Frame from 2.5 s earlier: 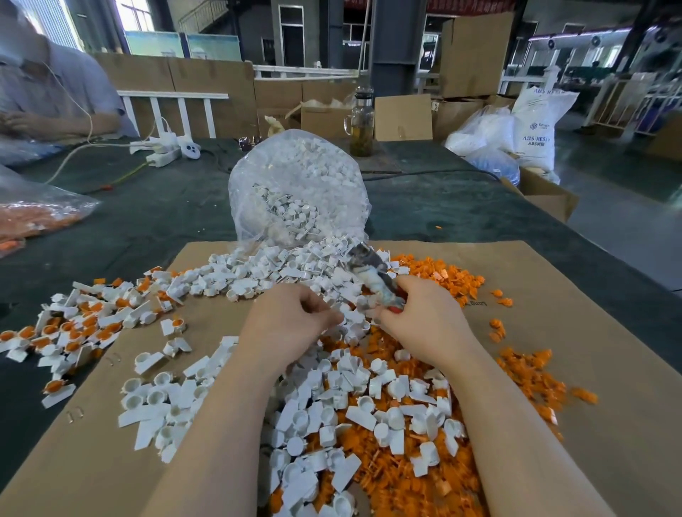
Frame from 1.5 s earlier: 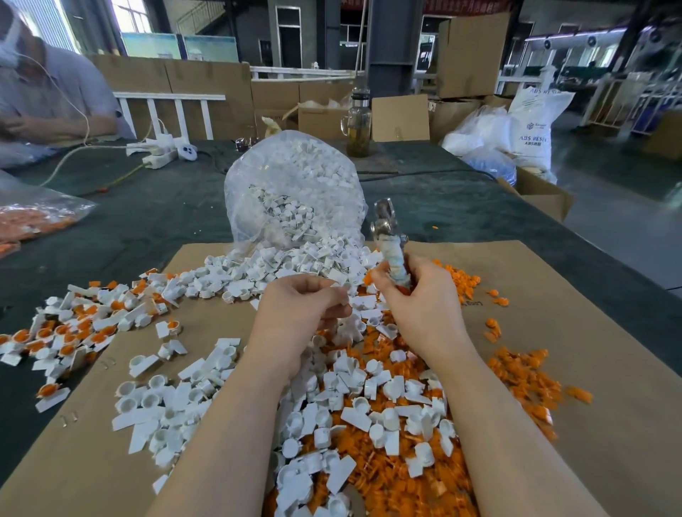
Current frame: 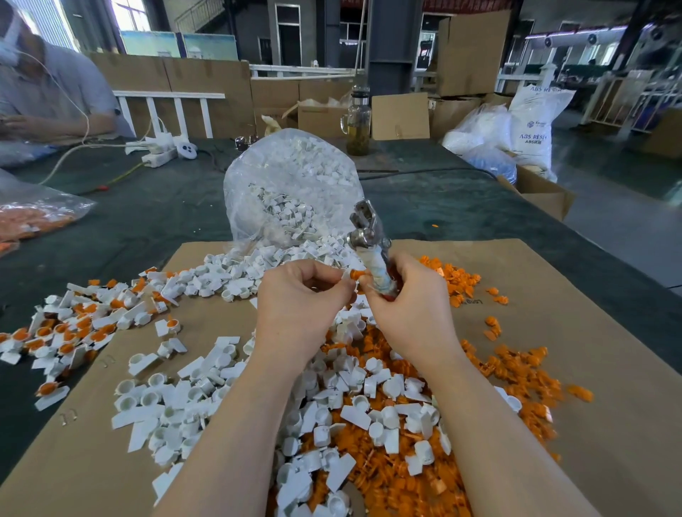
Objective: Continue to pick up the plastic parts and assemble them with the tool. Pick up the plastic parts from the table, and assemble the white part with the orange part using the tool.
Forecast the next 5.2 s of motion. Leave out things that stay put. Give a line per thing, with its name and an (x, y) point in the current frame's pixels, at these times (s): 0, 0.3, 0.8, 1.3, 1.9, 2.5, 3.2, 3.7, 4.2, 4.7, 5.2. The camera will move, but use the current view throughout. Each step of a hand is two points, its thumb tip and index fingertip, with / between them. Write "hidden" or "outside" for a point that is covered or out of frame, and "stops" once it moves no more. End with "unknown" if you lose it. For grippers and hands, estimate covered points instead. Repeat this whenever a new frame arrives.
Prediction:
metal pliers with taped handle: (374, 257) (375, 256) (369, 260) (371, 270) (366, 286) (367, 279) (362, 313) (358, 307) (376, 264) (381, 254) (378, 254)
white plastic part: (346, 275) (348, 273) (347, 274) (327, 262) (324, 260) (285, 256) (186, 311) stops
orange plastic insert: (356, 275) (358, 273) (357, 275) (336, 261) (332, 258) (279, 248) (196, 312) stops
white plastic part: hidden hidden hidden hidden hidden hidden hidden (307, 310) (317, 268) (332, 273) (346, 272)
orange plastic insert: hidden hidden hidden hidden hidden hidden hidden hidden (362, 287) (355, 273) (358, 272)
left hand: (352, 277)/(359, 271) (353, 279)/(354, 283) (355, 270)/(346, 280) (331, 261)/(327, 263) (328, 260)/(325, 261) (282, 255)/(283, 253) (272, 265)/(269, 263) (314, 309)/(301, 300) (310, 264)/(313, 259) (345, 280)/(332, 270) (356, 280)/(348, 273)
right hand: (359, 278)/(369, 274) (360, 276)/(370, 272) (360, 282)/(362, 274) (362, 302)/(359, 293) (362, 316)/(352, 312) (362, 303)/(364, 306) (357, 330)/(376, 326) (356, 330)/(370, 321) (362, 286)/(369, 283) (359, 275)/(367, 266) (358, 273)/(369, 270)

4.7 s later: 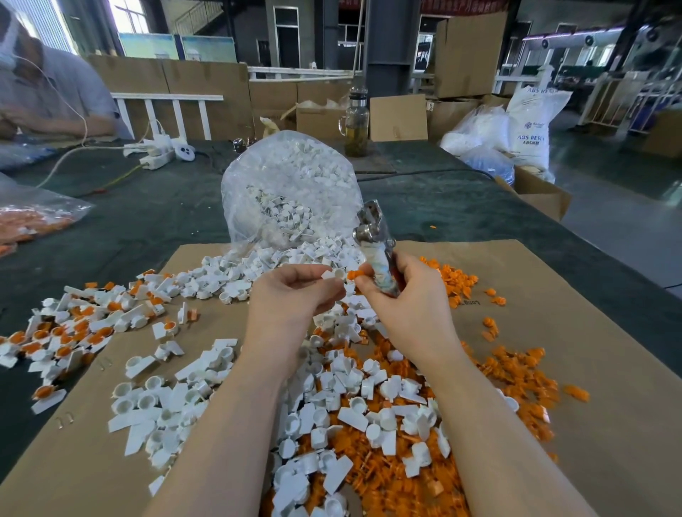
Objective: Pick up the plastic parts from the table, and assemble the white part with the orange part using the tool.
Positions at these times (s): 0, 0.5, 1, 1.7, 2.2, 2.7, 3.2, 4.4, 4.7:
metal pliers with taped handle: (378, 256) (375, 256) (371, 261) (369, 274) (362, 289) (358, 287) (355, 287) (354, 316) (364, 297)
white plastic part: (329, 275) (343, 274) (349, 277) (325, 266) (318, 261) (316, 261) (311, 260) hidden hidden
orange plastic insert: (353, 275) (355, 274) (358, 276) (336, 265) (329, 260) (327, 260) (320, 257) hidden hidden
left hand: (342, 282)/(330, 272) (354, 282)/(345, 275) (355, 278)/(353, 276) (332, 266)/(327, 264) (326, 262)/(322, 259) (325, 262)/(321, 257) (317, 263)/(315, 259) (335, 331)/(317, 318) (347, 338)/(342, 313)
right hand: (357, 277)/(365, 268) (355, 275)/(367, 272) (356, 278)/(362, 272) (358, 308)/(357, 297) (354, 323)/(347, 317) (358, 318)/(346, 316) (355, 315)/(357, 315) (350, 332)/(371, 326) (353, 314)/(376, 314)

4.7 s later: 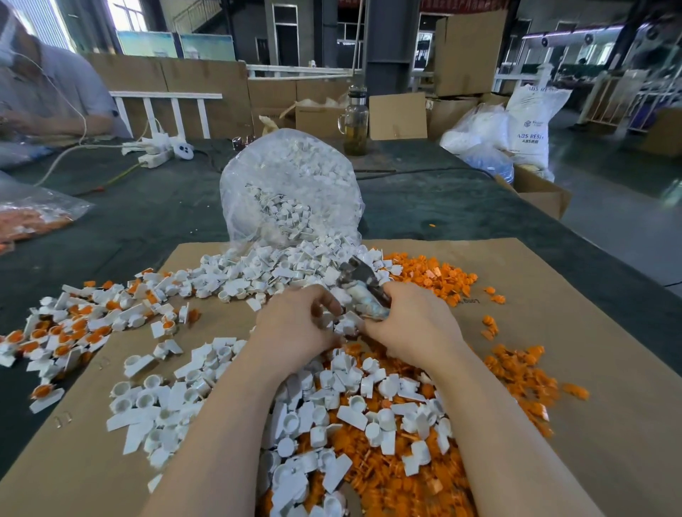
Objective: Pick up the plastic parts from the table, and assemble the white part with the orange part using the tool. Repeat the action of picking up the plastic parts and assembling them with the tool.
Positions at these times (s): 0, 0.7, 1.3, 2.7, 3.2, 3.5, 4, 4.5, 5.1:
metal pliers with taped handle: (363, 295) (381, 264) (401, 251) (351, 315) (352, 316) (347, 314) (370, 272) (376, 262) (393, 251)
white plastic part: (327, 318) (329, 294) (316, 276) (294, 269) (298, 268) (299, 269) (319, 279) (331, 279) (338, 276)
orange plastic insert: hidden hidden hidden hidden hidden hidden hidden (355, 285) (360, 272)
left hand: (346, 337)/(341, 312) (343, 292)/(341, 288) (321, 282)/(327, 264) (303, 270)/(295, 270) (304, 271)/(297, 271) (306, 271)/(298, 272) (329, 285)/(320, 283) (344, 288)/(333, 284) (344, 283)/(340, 285)
right hand: (352, 312)/(376, 313) (362, 290)/(365, 285) (367, 276)/(368, 272) (344, 336)/(369, 334) (345, 335)/(366, 333) (347, 334)/(365, 335) (357, 292)/(366, 296) (356, 283)/(358, 276) (363, 269)/(369, 272)

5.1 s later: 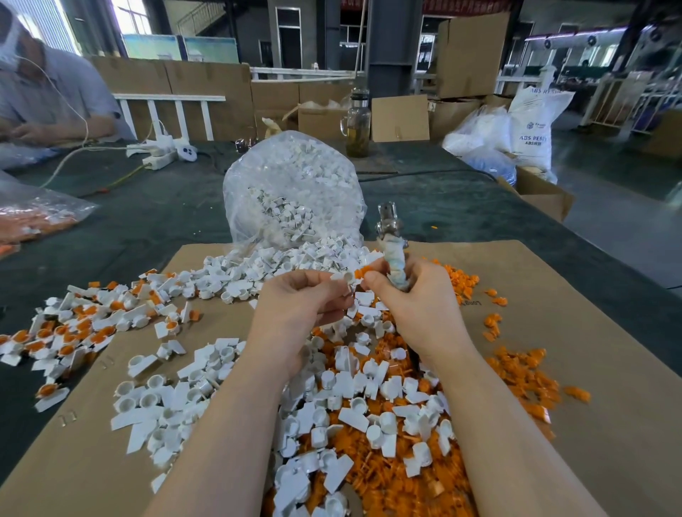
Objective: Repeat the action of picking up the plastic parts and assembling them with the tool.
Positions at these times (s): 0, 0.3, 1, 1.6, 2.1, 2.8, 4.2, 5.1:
metal pliers with taped handle: (394, 253) (385, 256) (376, 260) (376, 264) (370, 285) (366, 289) (343, 296) (391, 272)
white plastic part: (340, 277) (344, 275) (349, 276) (342, 276) (324, 263) (324, 262) hidden hidden
orange plastic insert: (361, 273) (357, 271) (359, 275) (351, 277) (335, 261) (334, 260) hidden hidden
left hand: (346, 284)/(341, 286) (353, 282)/(348, 283) (356, 282)/(351, 285) (347, 272)/(339, 278) (330, 262)/(328, 265) (331, 264)/(328, 265) (362, 290)/(359, 275) (352, 339)/(335, 303)
right hand: (365, 270)/(371, 273) (362, 270)/(372, 270) (357, 275)/(369, 274) (365, 289)/(363, 281) (352, 317)/(365, 310) (359, 317)/(356, 317) (350, 325)/(354, 298) (402, 305)/(411, 310)

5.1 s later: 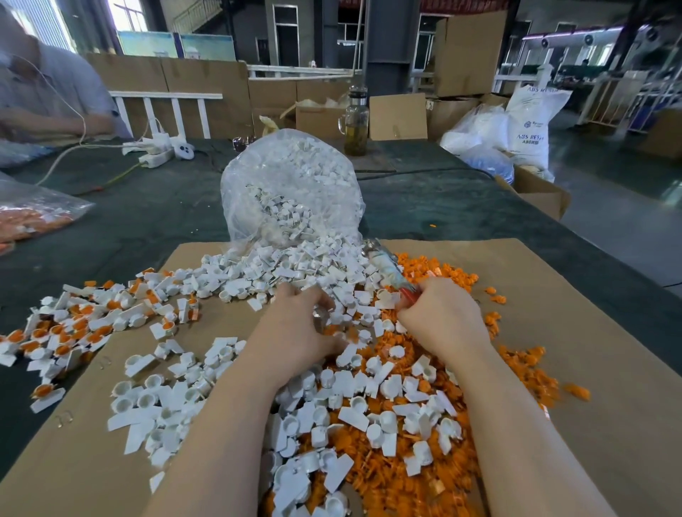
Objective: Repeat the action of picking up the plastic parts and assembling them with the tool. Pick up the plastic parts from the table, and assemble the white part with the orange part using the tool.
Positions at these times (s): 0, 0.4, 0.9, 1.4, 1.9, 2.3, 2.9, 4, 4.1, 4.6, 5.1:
metal pliers with taped handle: (390, 271) (376, 295) (364, 290) (349, 296) (361, 279) (368, 263) (371, 247) (371, 239) (370, 239) (368, 239) (362, 243)
white plastic part: hidden hidden hidden hidden hidden (316, 320) (328, 287) (341, 273) (341, 272) (343, 274) (345, 277)
orange plastic insert: hidden hidden hidden hidden hidden (363, 311) (358, 286) (352, 273) stops
left hand: (351, 338)/(334, 302) (359, 345)/(327, 304) (339, 330)/(331, 288) (335, 335)/(326, 301) (313, 309)/(335, 300) (315, 321)/(328, 312) (336, 293)/(334, 278) (346, 281)/(338, 282) (346, 281)/(341, 281) (348, 280)/(345, 282) (352, 276)/(349, 283)
right hand: (401, 304)/(410, 309) (389, 337)/(400, 331) (374, 319)/(389, 326) (357, 324)/(380, 328) (359, 310)/(381, 318) (358, 296)/(370, 300) (363, 279)/(362, 273) (356, 271)/(366, 256) (356, 271)/(367, 256) (354, 272)/(365, 260) (355, 276)/(359, 260)

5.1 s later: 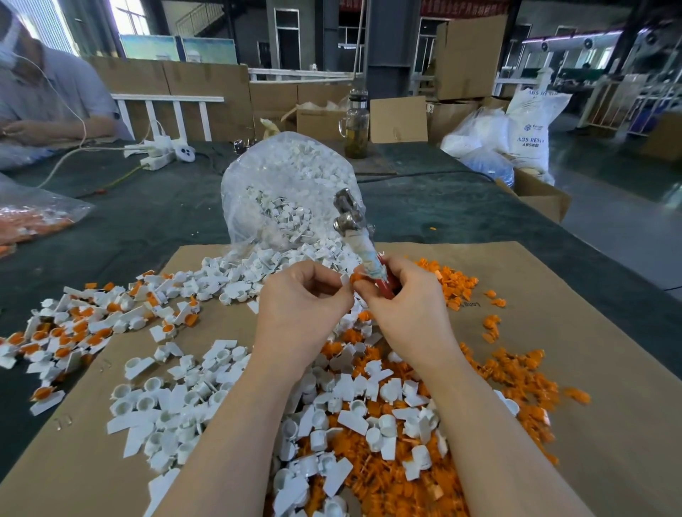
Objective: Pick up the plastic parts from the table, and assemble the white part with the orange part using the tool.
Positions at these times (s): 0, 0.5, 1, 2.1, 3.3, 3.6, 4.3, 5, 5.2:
metal pliers with taped handle: (362, 246) (355, 250) (357, 248) (353, 281) (360, 249) (360, 250) (350, 280) (353, 274) (375, 262)
white plastic part: (345, 279) (338, 278) (337, 277) (306, 255) (340, 276) (340, 275) (305, 255) (273, 257) (210, 278)
orange plastic insert: (355, 278) (348, 279) (348, 276) (316, 253) (349, 276) (349, 276) (316, 253) (272, 250) (199, 276)
left hand: (352, 279)/(349, 285) (346, 274)/(337, 284) (341, 277)/(338, 282) (311, 255)/(310, 259) (342, 271)/(338, 277) (343, 272)/(339, 278) (310, 255)/(311, 259) (272, 255)/(276, 255) (209, 277)/(215, 271)
right hand: (355, 279)/(359, 263) (356, 283)/(355, 263) (347, 276)/(353, 268) (352, 323)/(354, 313) (350, 278)/(360, 280) (349, 278)/(360, 286) (348, 316)/(345, 316) (354, 302)/(357, 313) (375, 287)/(386, 307)

